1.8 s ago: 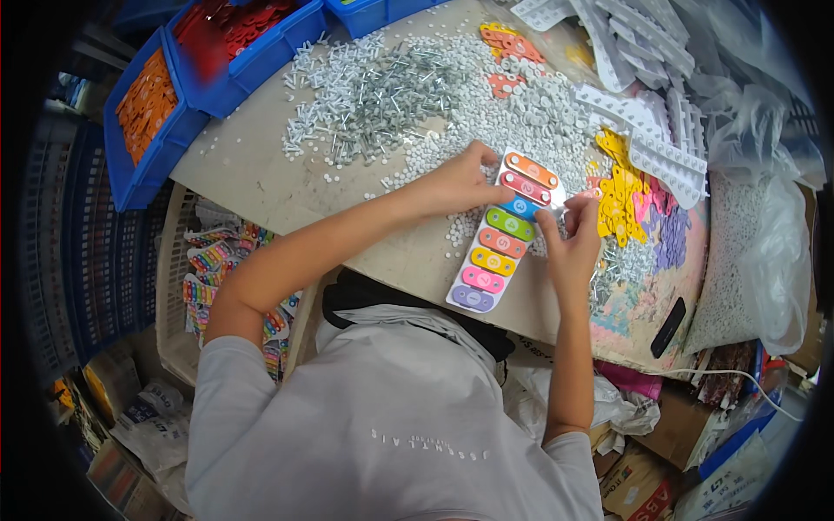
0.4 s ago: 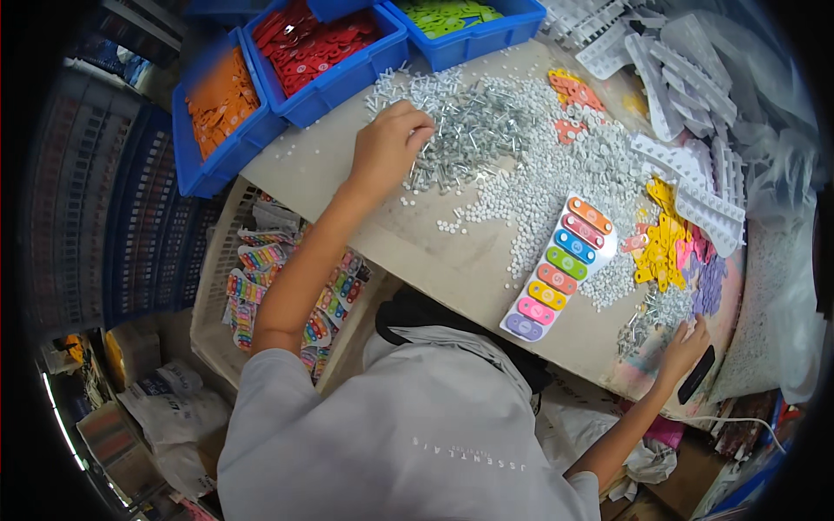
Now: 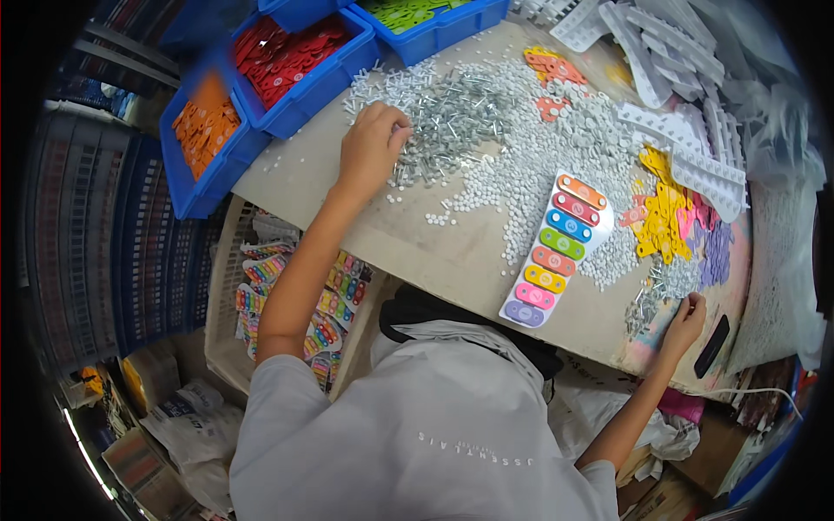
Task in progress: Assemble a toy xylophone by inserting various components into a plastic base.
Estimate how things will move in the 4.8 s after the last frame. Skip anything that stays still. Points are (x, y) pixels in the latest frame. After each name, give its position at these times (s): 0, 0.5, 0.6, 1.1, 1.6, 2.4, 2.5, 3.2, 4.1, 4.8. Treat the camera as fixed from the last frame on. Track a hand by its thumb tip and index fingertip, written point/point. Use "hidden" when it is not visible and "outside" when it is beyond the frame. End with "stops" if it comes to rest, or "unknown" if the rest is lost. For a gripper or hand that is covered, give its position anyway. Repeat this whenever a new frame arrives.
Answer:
left hand: (409, 133)/(403, 129) (451, 140)/(451, 143) (463, 147)/(463, 147) (511, 193)/(515, 192) (545, 233)/(544, 232) (550, 237)/(539, 220) (550, 237)/(540, 220) (378, 149)/(379, 147) (515, 246)/(519, 243) (540, 252)/(532, 230)
right hand: (688, 298)/(691, 294) (691, 294)/(691, 292) (691, 297)/(692, 294) (663, 269)/(661, 266) (582, 250)/(582, 251) (577, 245)/(577, 264) (577, 244)/(577, 263) (688, 299)/(697, 290) (694, 294)/(696, 294) (569, 270)/(578, 271)

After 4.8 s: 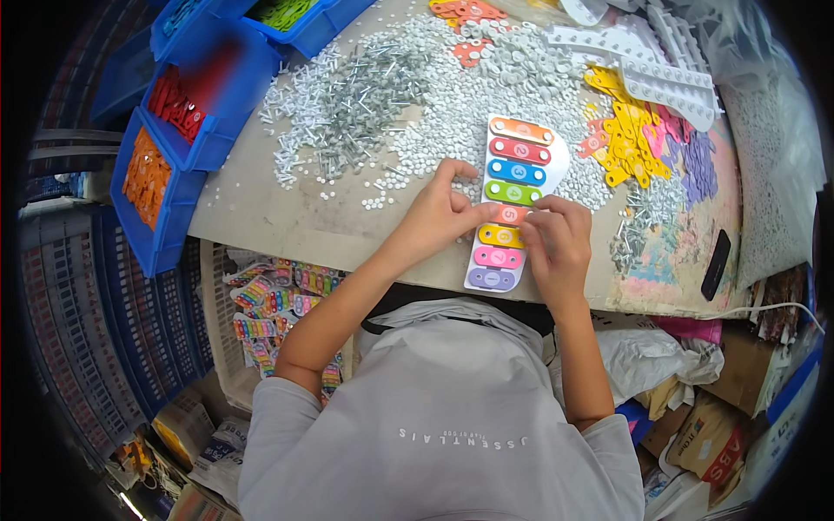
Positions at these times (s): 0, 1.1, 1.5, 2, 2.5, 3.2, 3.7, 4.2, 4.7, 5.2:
left hand: (495, 208)/(482, 186) (397, 169)/(395, 163) (295, 167)/(293, 162) (324, 166)/(321, 157) (475, 244)/(482, 235) (491, 239)/(478, 198) (489, 231)/(477, 200) (487, 231)/(477, 204) (383, 203)/(382, 199) (285, 183)/(283, 179)
right hand: (532, 219)/(541, 218) (663, 210)/(669, 205) (682, 222)/(687, 211) (689, 205)/(691, 206) (653, 217)/(649, 219) (528, 239)/(536, 238) (514, 236)/(517, 261) (514, 234)/(513, 264) (656, 220)/(659, 211) (660, 221)/(663, 214)

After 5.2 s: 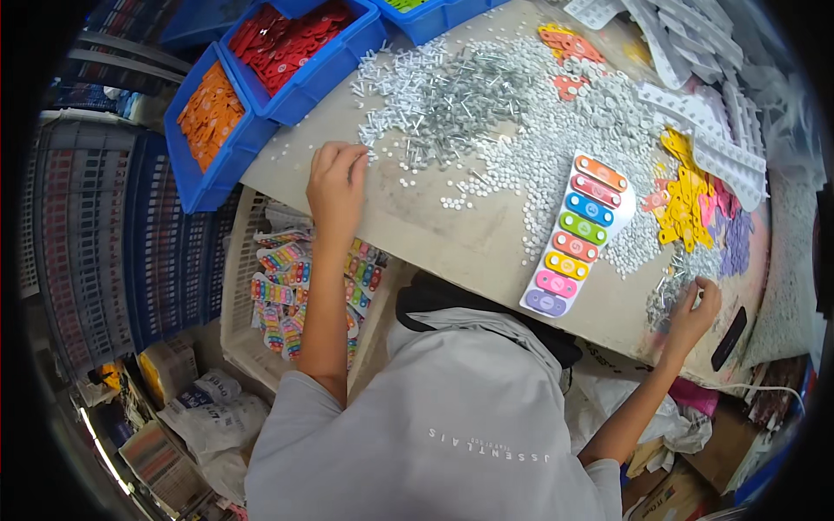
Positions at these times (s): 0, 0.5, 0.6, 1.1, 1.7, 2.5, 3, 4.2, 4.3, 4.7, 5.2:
left hand: (364, 158)/(363, 153) (364, 153)/(369, 145) (366, 151)/(371, 144) (444, 193)/(442, 184) (539, 279)/(542, 260) (541, 280)/(545, 248) (411, 171)/(412, 167) (474, 243)/(475, 235) (509, 286)/(514, 278) (531, 302)/(534, 296) (552, 299)/(547, 250)
right hand: (693, 285)/(697, 279) (603, 288)/(606, 281) (588, 290)/(594, 286) (570, 291)/(580, 292) (568, 286)/(578, 295) (560, 290)/(555, 301) (693, 288)/(696, 285) (564, 319)/(564, 313) (561, 317)/(562, 314) (557, 309)/(573, 304) (567, 298)/(565, 291)

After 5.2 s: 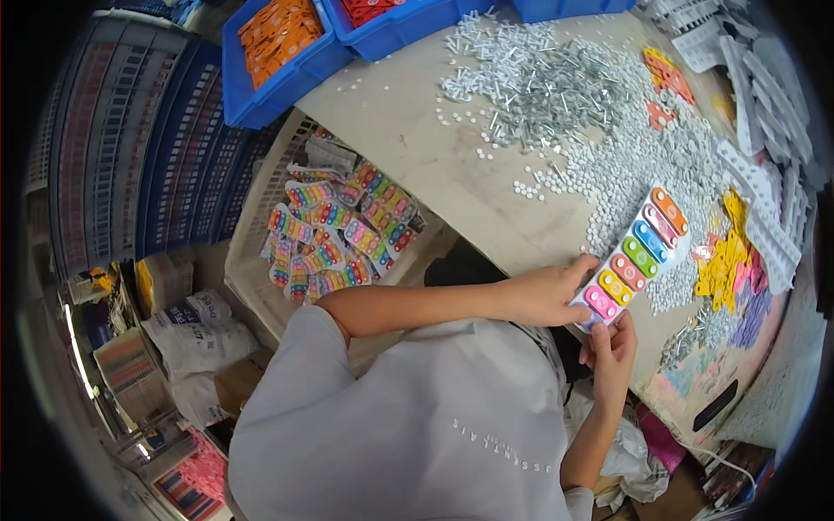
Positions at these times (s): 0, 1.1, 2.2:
toy xylophone with rainbow keys: (636, 259) (343, 242) (321, 208)
left hand: (586, 314)/(593, 265) (342, 236)/(349, 227) (543, 264)/(556, 257)
right hand: (600, 318)/(597, 310) (572, 267)/(572, 261) (663, 254)/(675, 243)

